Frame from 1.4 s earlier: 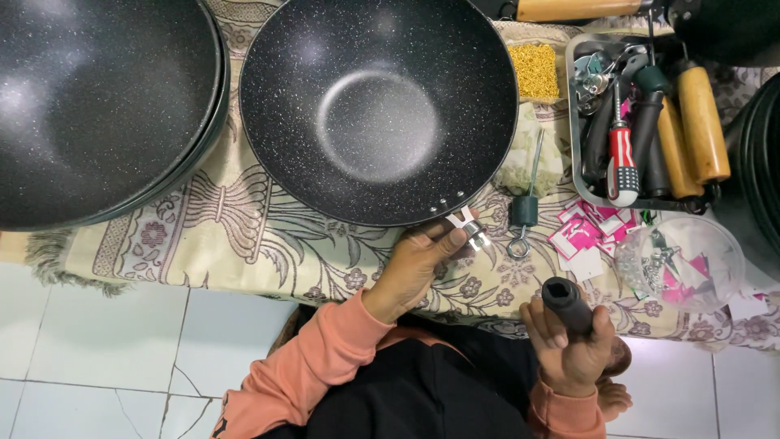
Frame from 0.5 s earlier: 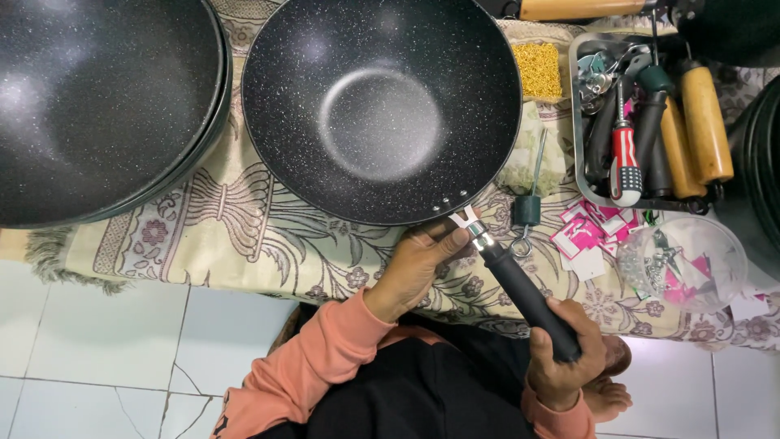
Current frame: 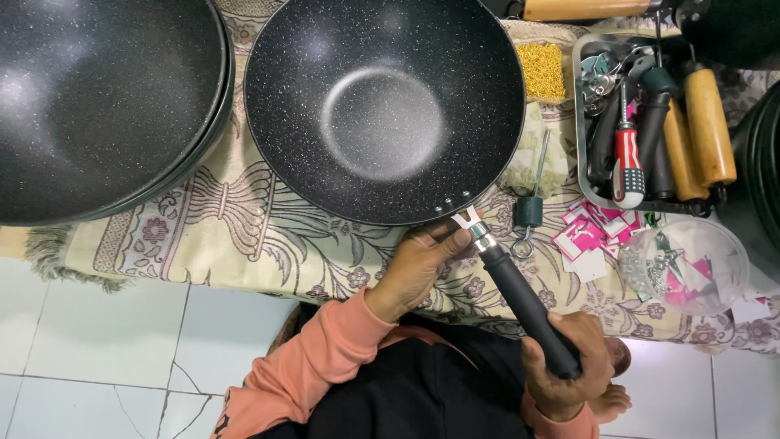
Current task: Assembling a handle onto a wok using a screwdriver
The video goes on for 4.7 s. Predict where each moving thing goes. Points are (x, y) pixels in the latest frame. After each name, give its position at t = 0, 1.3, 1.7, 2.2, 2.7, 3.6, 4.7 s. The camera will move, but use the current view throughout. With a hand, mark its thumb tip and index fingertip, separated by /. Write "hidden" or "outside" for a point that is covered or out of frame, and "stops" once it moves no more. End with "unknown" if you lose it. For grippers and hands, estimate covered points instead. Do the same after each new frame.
black tubular handle grip: (530, 310) (536, 293) (562, 295) (553, 287) (543, 293) (536, 284) (543, 285)
green end cap with eye bolt: (529, 211) (529, 211) (529, 211) (529, 211) (529, 211) (529, 211) (560, 236)
left hand: (465, 238)/(471, 227) (465, 237)/(472, 230) (476, 232)/(479, 233) (478, 234)/(480, 230) (478, 234)/(479, 229) (499, 249)/(515, 233) (508, 246)/(520, 235)
right hand: (529, 339)/(558, 320) (537, 313)/(560, 293) (573, 326)/(572, 294) (566, 312)/(572, 284) (551, 317)/(575, 295) (538, 306)/(562, 283) (549, 242)/(575, 208)

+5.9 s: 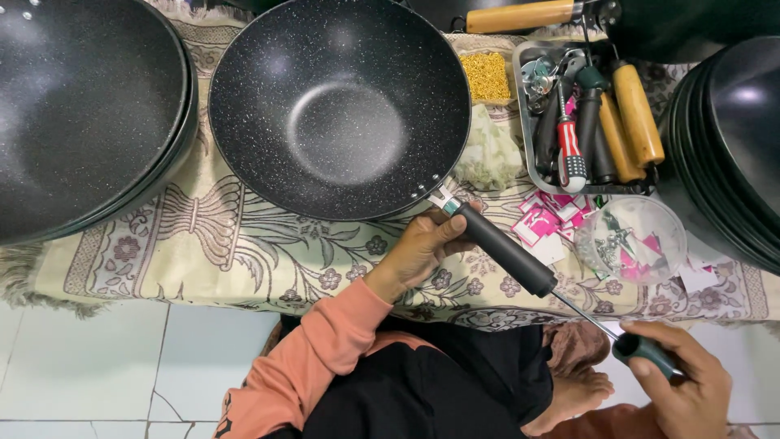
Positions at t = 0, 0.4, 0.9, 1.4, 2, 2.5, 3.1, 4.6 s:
black tubular handle grip: (505, 250) (508, 249) (502, 248) (501, 249) (501, 247) (515, 232) stops
green end cap with eye bolt: (642, 354) (572, 302) (562, 300) (565, 303) (566, 296) (582, 275) stops
left hand: (461, 222)/(476, 211) (462, 219)/(474, 213) (503, 266)/(520, 244) (542, 306)/(542, 263) (541, 296)/(540, 253) (557, 274)/(552, 235) (557, 275)/(551, 236) (556, 280)/(550, 238)
right hand: (632, 354)/(632, 330) (547, 303)/(571, 276) (538, 302)/(563, 277) (540, 301)/(558, 281) (538, 303)/(565, 275) (604, 292)/(617, 273) (596, 308)/(629, 284) (604, 303)/(630, 297)

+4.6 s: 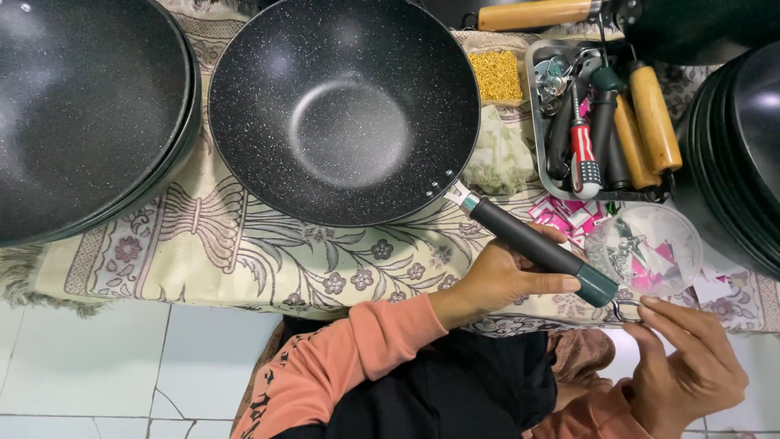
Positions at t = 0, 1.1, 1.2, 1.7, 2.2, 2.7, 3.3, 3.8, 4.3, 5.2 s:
left hand: (571, 286)/(564, 243) (572, 286)/(565, 242) (573, 285)/(565, 243) (571, 285)/(564, 242) (570, 285)/(562, 241) (555, 280)/(552, 242) (480, 217)/(488, 211) (512, 246)/(523, 215) (579, 292)/(584, 262) (579, 290)/(583, 261)
right hand: (620, 310)/(647, 306) (632, 308)/(652, 299) (639, 307)/(660, 305) (631, 309)/(650, 298) (597, 331)/(656, 290) (571, 299)/(605, 274) (594, 296)/(609, 273) (586, 294)/(605, 271) (580, 292)/(610, 274) (610, 314)/(641, 301)

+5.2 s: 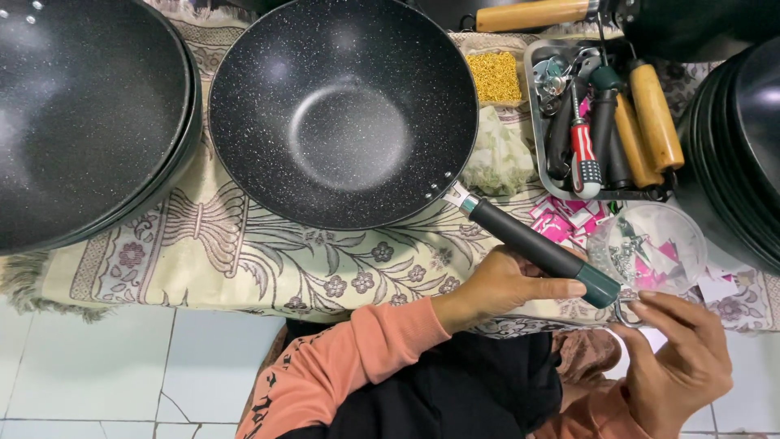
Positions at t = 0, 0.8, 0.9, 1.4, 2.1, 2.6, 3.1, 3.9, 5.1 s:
right hand: (608, 315)/(640, 300) (640, 301)/(654, 301) (648, 304)/(654, 304) (635, 310)/(650, 300) (637, 306)/(648, 306) (625, 309)/(652, 303) (603, 307)/(629, 303) (604, 313)/(634, 298) (621, 298)/(623, 305)

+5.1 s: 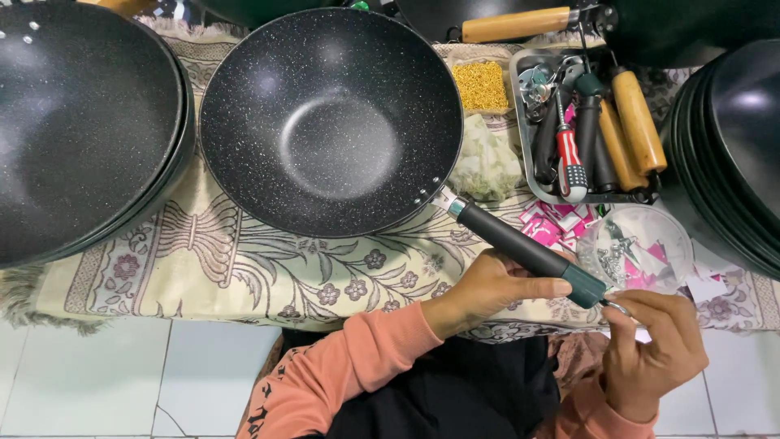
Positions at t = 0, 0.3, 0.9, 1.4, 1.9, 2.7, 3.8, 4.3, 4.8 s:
right hand: (613, 298)/(615, 305) (592, 320)/(621, 286) (614, 291)/(606, 312) (592, 314)/(629, 294) (629, 295)/(599, 314) (614, 300)/(599, 316) (616, 292)/(594, 325) (584, 315)/(618, 289) (621, 292)/(593, 327)

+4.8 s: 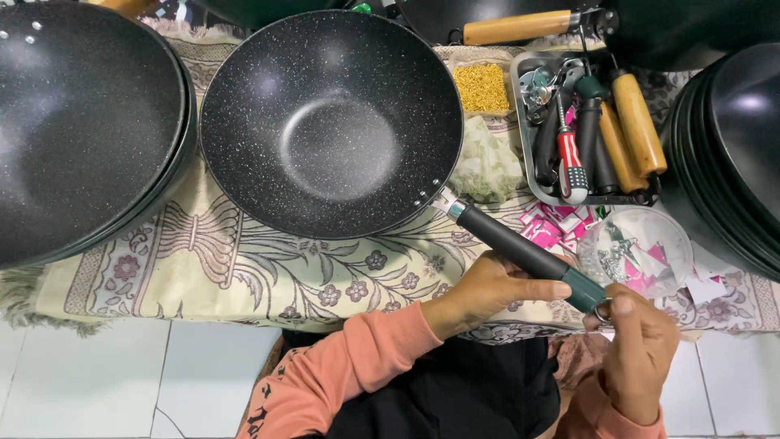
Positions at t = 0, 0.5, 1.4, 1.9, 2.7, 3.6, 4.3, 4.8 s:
left hand: (563, 292)/(567, 265) (561, 292)/(567, 265) (562, 300)/(574, 273) (567, 303)/(577, 275) (568, 303)/(579, 277) (564, 303)/(575, 276) (561, 302)/(572, 275) (554, 298)/(564, 269)
right hand: (621, 295)/(593, 329) (595, 322)/(628, 295) (609, 304)/(590, 321) (591, 333)/(610, 301) (621, 298)/(593, 321) (587, 330)/(606, 304) (587, 327)/(595, 309) (592, 329)/(590, 302)

